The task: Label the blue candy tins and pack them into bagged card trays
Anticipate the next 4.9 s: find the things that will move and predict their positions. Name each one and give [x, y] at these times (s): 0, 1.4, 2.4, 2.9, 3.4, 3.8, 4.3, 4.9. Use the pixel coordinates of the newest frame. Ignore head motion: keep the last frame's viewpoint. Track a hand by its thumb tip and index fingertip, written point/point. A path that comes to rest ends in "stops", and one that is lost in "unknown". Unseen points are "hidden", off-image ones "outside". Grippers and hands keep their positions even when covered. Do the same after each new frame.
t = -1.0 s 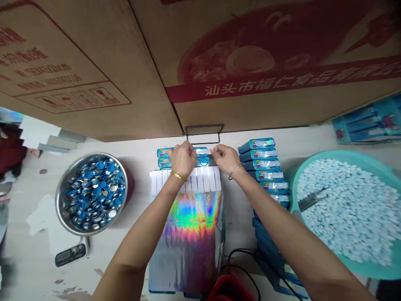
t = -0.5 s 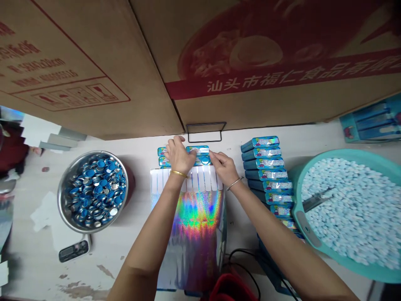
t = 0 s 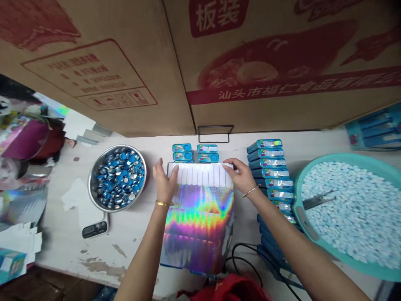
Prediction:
holographic sticker sheet: [198, 217] [191, 296] [197, 255] [191, 231] [190, 227] stops
holographic sticker strip: hidden hidden hidden hidden hidden [217, 197] [213, 181] [213, 158]
left hand: [178, 167]/[167, 159] [121, 285]/[109, 268] [186, 212]/[180, 199] [201, 195]/[201, 190] [213, 187]/[214, 186] [220, 209]/[219, 210] [212, 175]/[204, 180] [205, 155]/[205, 157]
right hand: [224, 166]/[223, 166] [234, 253]/[242, 202] [201, 222]/[218, 223] [213, 191]/[220, 198] [214, 182]/[220, 190] [214, 183]/[219, 192] [227, 181]/[224, 188] [223, 155]/[224, 161]

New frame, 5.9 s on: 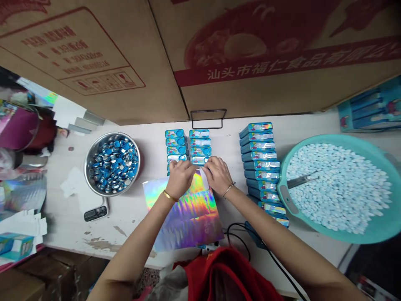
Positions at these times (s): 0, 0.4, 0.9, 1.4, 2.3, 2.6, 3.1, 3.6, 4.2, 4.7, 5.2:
holographic sticker strip: hidden [202, 189] [204, 161] [205, 150] stops
holographic sticker strip: hidden hidden hidden hidden hidden [193, 195] [207, 166] [205, 159] stops
holographic sticker strip: hidden hidden hidden hidden hidden hidden hidden hidden hidden [188, 198] [212, 172]
left hand: [195, 170]/[199, 169] [202, 191]/[202, 192] [197, 158]/[193, 161] [198, 149]/[194, 149] [191, 174]/[194, 172] [194, 193]/[193, 195] [197, 164]/[195, 167] [199, 159]/[190, 154] [182, 174]/[185, 171] [189, 198]/[188, 200] [207, 171]/[204, 175]
right hand: [203, 167]/[204, 170] [204, 168]/[205, 170] [216, 161]/[215, 168] [213, 151]/[213, 152] [200, 177]/[198, 169] [201, 177]/[199, 170] [216, 167]/[216, 174] unknown

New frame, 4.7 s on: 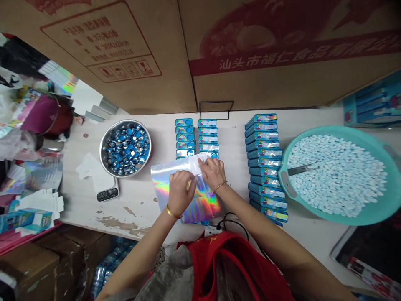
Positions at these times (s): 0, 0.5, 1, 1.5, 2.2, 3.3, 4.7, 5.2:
holographic sticker sheet: [187, 190] [185, 187] [185, 187] [185, 187] [179, 197] [182, 194] [161, 208] [180, 207]
holographic sticker strip: [194, 176] [217, 156] [213, 155] stops
left hand: [195, 176]/[194, 178] [213, 154]/[210, 157] [208, 153]/[207, 153] [202, 154]/[202, 150] [177, 170]/[182, 167] [205, 163]/[203, 162] [140, 190]/[136, 189] [169, 179]/[172, 175]
right hand: [201, 166]/[198, 160] [225, 157]/[224, 164] [222, 154]/[220, 159] [220, 163]/[218, 153] [188, 177]/[186, 167] [220, 163]/[218, 167] [167, 193]/[168, 174] [179, 172]/[181, 175]

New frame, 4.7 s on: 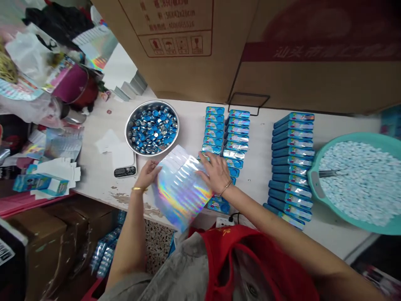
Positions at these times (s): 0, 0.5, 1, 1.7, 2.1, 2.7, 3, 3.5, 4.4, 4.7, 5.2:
holographic sticker sheet: [182, 186] [202, 188] [201, 186] [199, 180] [199, 180] [202, 182] [201, 187] [200, 186] [199, 182] stops
holographic sticker strip: hidden hidden [200, 173] [240, 163] [236, 160] stops
holographic sticker strip: hidden hidden hidden hidden hidden hidden hidden [189, 175] [236, 169] stops
left hand: [164, 166]/[159, 165] [196, 158]/[198, 156] [201, 171]/[200, 172] [234, 160]/[232, 163] [231, 158]/[229, 155] [207, 149]/[208, 146] [191, 157]/[194, 156] [192, 175]/[189, 177] [229, 168]/[228, 171] [230, 167]/[225, 163] [227, 166]/[224, 161]
right hand: [195, 171]/[197, 153] [207, 153]/[206, 157] [208, 152]/[207, 153] [251, 162]/[249, 169] [246, 161]/[243, 163] [235, 163]/[230, 151] [205, 164]/[198, 157] [204, 164]/[200, 157] [245, 171]/[242, 177] [243, 173]/[240, 169] [241, 175]/[238, 166]

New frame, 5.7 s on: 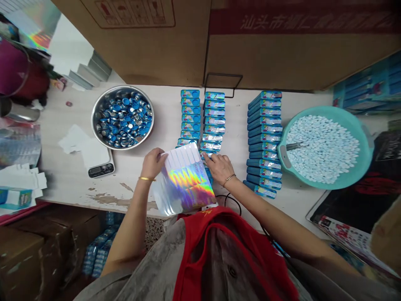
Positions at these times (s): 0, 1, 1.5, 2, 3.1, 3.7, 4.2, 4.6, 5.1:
holographic sticker sheet: [184, 179] [172, 190] [169, 193] [170, 183] [170, 183] [163, 200] [157, 198] [154, 200] [149, 194]
holographic sticker strip: hidden hidden [149, 193] [199, 173] [209, 162] [207, 168] stops
holographic sticker strip: hidden hidden hidden hidden hidden hidden hidden [129, 200] [186, 189]
left hand: [167, 155]/[165, 155] [151, 171]/[156, 168] [147, 193]/[146, 195] [192, 170]/[186, 173] [200, 161]/[200, 158] [144, 188]/[146, 185] [133, 189]/[137, 184] [124, 205]/[124, 206] [175, 191]/[170, 192]
right hand: [207, 163]/[203, 153] [162, 163]/[165, 165] [159, 165]/[162, 163] [206, 173]/[207, 179] [219, 171]/[215, 164] [149, 184]/[146, 174] [139, 180]/[143, 182] [139, 176]/[140, 176] [193, 188]/[195, 191]

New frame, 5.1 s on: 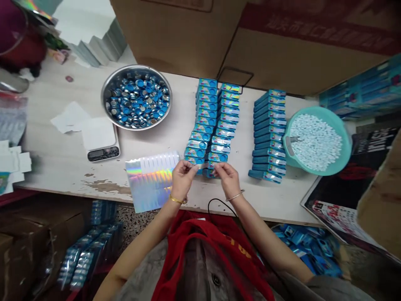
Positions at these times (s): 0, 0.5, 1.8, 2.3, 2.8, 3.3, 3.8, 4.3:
holographic sticker strip: [206, 166] [227, 154] [220, 161] stops
holographic sticker strip: hidden hidden hidden hidden [137, 178] [164, 182] [155, 171] [148, 169]
left hand: [199, 165]/[191, 168] [223, 153]/[219, 157] [192, 153]/[189, 150] [139, 166]/[141, 162] [137, 180]/[138, 180] [157, 183]/[153, 185] [150, 168]/[148, 170] [142, 168]/[133, 162]
right hand: [216, 163]/[214, 170] [240, 154]/[236, 161] [226, 163]/[227, 157] [155, 174]/[148, 167] [152, 174]/[148, 167] [175, 179]/[170, 184] [163, 169]/[164, 176] [157, 176]/[154, 169]

